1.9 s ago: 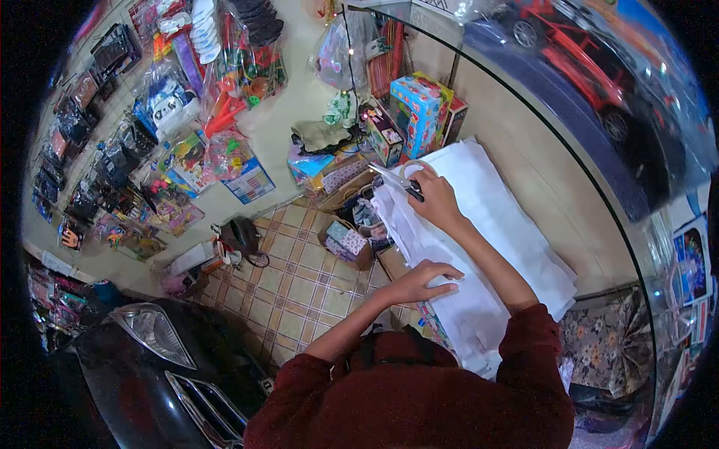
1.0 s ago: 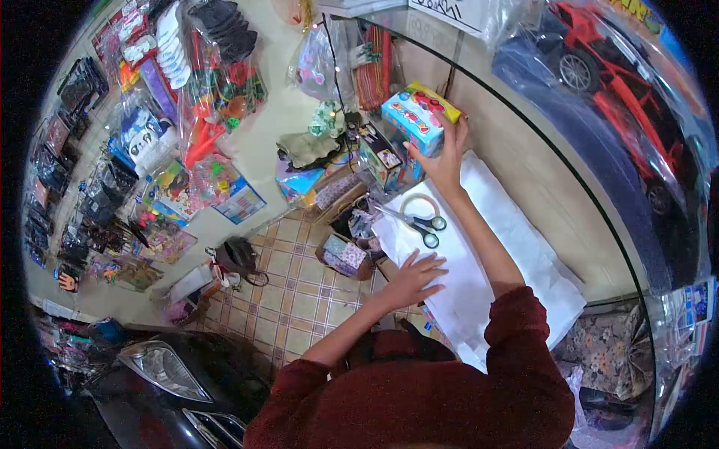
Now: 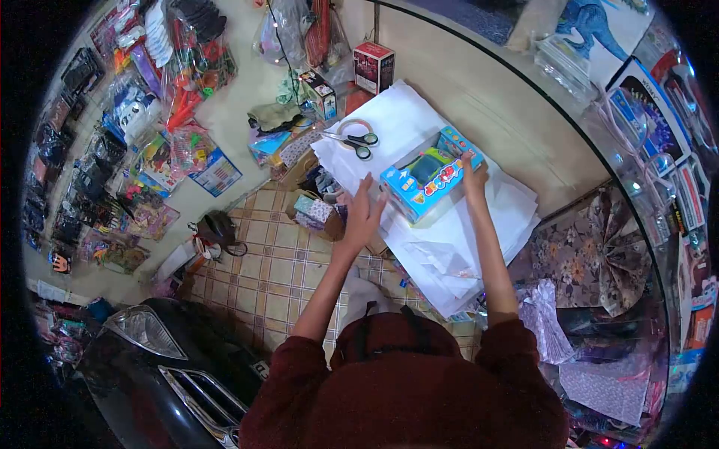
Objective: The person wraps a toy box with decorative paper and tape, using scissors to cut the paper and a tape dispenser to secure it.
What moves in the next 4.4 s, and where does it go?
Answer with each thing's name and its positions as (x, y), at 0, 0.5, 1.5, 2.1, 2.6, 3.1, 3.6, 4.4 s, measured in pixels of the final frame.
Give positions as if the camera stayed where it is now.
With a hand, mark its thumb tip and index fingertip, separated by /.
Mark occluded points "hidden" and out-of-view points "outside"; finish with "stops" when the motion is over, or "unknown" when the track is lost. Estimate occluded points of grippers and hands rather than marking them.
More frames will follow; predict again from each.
blue and yellow toy car boxes: (430, 174) (429, 173) (389, 80) (356, 52) (352, 69) stops
green and black toy box: (318, 95) (318, 95) (318, 95) (318, 95) (318, 95) (318, 95) (323, 91) (425, 161)
left hand: (387, 198)/(372, 176) (406, 216)/(374, 181) (364, 189)/(368, 187) (323, 106)/(311, 84) (335, 112)/(323, 88) (336, 111)/(317, 83) (336, 117)/(304, 86) (396, 220)/(397, 201)
right hand: (462, 153)/(481, 158) (416, 204)/(435, 163) (387, 99)/(384, 32) (357, 58)/(351, 17) (360, 62)/(353, 42) (383, 65)/(385, 44) (319, 91)/(333, 67) (444, 132)/(440, 126)

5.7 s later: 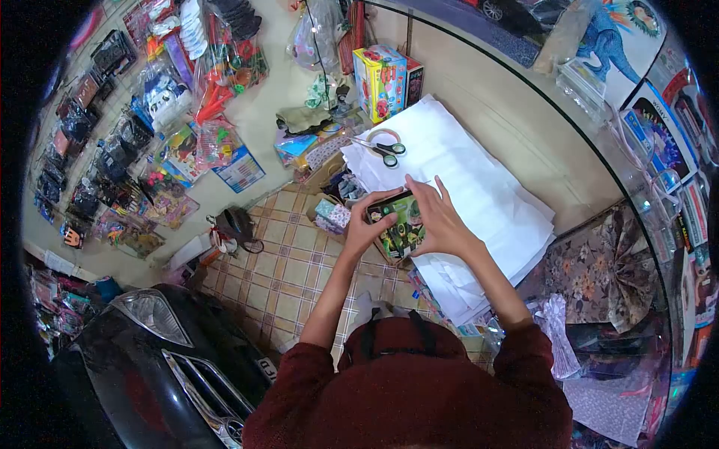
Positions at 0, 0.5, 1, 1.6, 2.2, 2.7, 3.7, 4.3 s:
black and green scissors: (381, 149) (381, 149) (381, 149) (381, 149) (381, 149) (383, 142) (414, 135) (414, 135)
roll of clear tape: (384, 141) (384, 141) (384, 141) (384, 141) (384, 141) (384, 141) (369, 132) (351, 141)
green and black toy box: (399, 224) (409, 212) (408, 205) (410, 206) (425, 181) stops
left hand: (397, 217)/(397, 194) (385, 205)/(379, 186) (401, 218)/(378, 181) (398, 215)/(377, 183) (372, 183)/(367, 171) (373, 174)/(372, 165) (367, 163)/(354, 142) (359, 153)/(343, 121)
right hand: (410, 254)/(407, 184) (419, 241)/(420, 184) (409, 218)/(397, 182) (404, 234)/(406, 174) (383, 172)/(390, 140) (384, 154)/(386, 144) (375, 143)/(374, 137) (363, 155)/(360, 149)

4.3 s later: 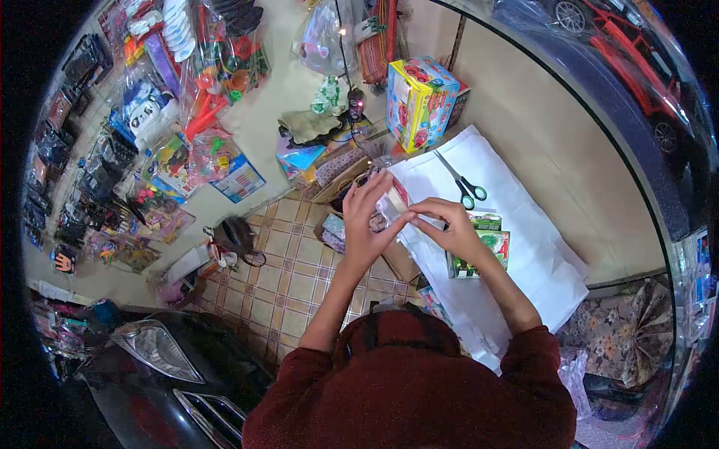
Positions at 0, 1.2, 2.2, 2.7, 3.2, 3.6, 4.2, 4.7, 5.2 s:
roll of clear tape: (394, 196) (400, 212) (403, 209) (402, 220) (409, 219) (403, 224) (409, 230) (418, 228) (416, 218)
left hand: (409, 218)/(390, 176) (404, 236)/(391, 187) (409, 244)/(392, 189) (403, 243)/(396, 197) (412, 238)/(406, 204) (409, 243)/(394, 199) (403, 254)/(408, 203) (411, 241)/(401, 200) (411, 196)/(419, 211)
right hand: (415, 222)/(410, 212) (407, 223)/(385, 213) (412, 224)/(387, 214) (412, 245)/(390, 234) (419, 230)/(402, 229) (420, 218)/(410, 206) (427, 226)/(425, 219) (425, 203)/(426, 198) (425, 206)/(428, 199)

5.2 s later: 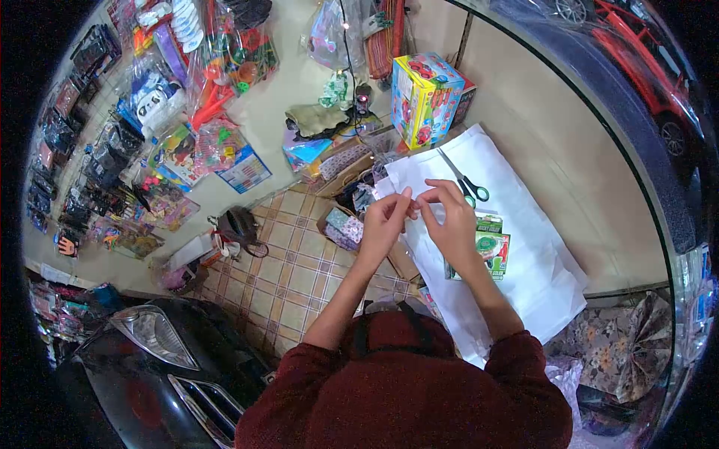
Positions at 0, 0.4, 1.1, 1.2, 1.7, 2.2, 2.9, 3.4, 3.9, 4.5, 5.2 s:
black and green scissors: (464, 181) (464, 181) (464, 181) (464, 181) (464, 181) (464, 181) (481, 173) (425, 242) (417, 247) (418, 242) (423, 230)
roll of clear tape: (412, 216) (418, 215) (402, 218) (404, 225) (421, 216) (446, 190) stops
left hand: (409, 193)/(417, 208) (403, 201)/(406, 211) (369, 211)/(370, 216) (369, 215)/(368, 222) (351, 211)/(350, 218) (375, 231)/(376, 233) (384, 233)/(387, 233) (368, 213)/(374, 210) (370, 214)/(372, 214) (363, 214)/(381, 204) (356, 217)/(377, 205)
right hand: (423, 203)/(426, 196) (416, 217)/(411, 206) (416, 223)/(412, 207) (447, 226)/(428, 233) (445, 216)/(450, 222) (445, 209)/(448, 204) (482, 192)/(490, 179) (431, 262)/(413, 254) (425, 249)/(403, 261) (429, 245)/(404, 254) (431, 234)/(412, 242)

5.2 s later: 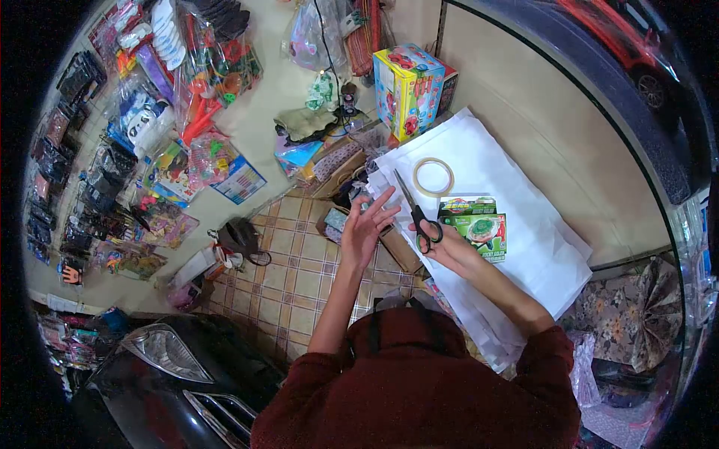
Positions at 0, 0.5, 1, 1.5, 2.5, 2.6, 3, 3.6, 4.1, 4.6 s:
black and green scissors: (417, 214) (423, 197) (429, 165) (461, 157) stops
roll of clear tape: (433, 176) (433, 176) (433, 176) (433, 176) (387, 144) (386, 140) (366, 129) (371, 134) stops
left hand: (352, 210)/(370, 197) (361, 201)/(353, 190) (397, 183)/(361, 168) (375, 204)/(344, 191) (352, 202)/(324, 196) (351, 202)/(322, 193) (349, 201)/(324, 190) (366, 216)/(350, 201) (420, 218)/(427, 224) (452, 242)/(448, 243)
right hand: (427, 220)/(409, 230) (430, 200)/(415, 219) (434, 178)/(425, 185) (473, 168)/(476, 155) (380, 145)/(389, 150) (376, 144)/(390, 148) (361, 142)/(365, 135) (377, 185)/(373, 185) (462, 212)/(454, 203) (483, 230)/(475, 224)

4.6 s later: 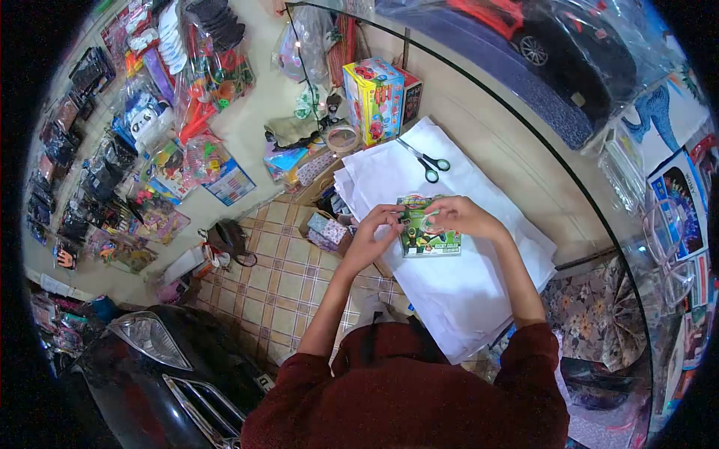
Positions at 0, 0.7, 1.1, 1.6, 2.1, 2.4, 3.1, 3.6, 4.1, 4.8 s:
left hand: (400, 230)/(396, 231) (410, 247)/(406, 244) (415, 241)/(409, 240) (427, 235)/(407, 185) (428, 232)/(412, 189) (414, 231)/(409, 200) (409, 234)/(415, 224) (410, 235)/(413, 225) (413, 236)/(420, 221) (413, 230)/(423, 207)
right hand: (432, 220)/(426, 216) (415, 244)/(411, 241) (424, 245)/(420, 242) (439, 216)/(439, 216) (451, 202)/(449, 205) (447, 200)/(445, 200) (425, 223)/(427, 213) (423, 223)/(442, 227) stops

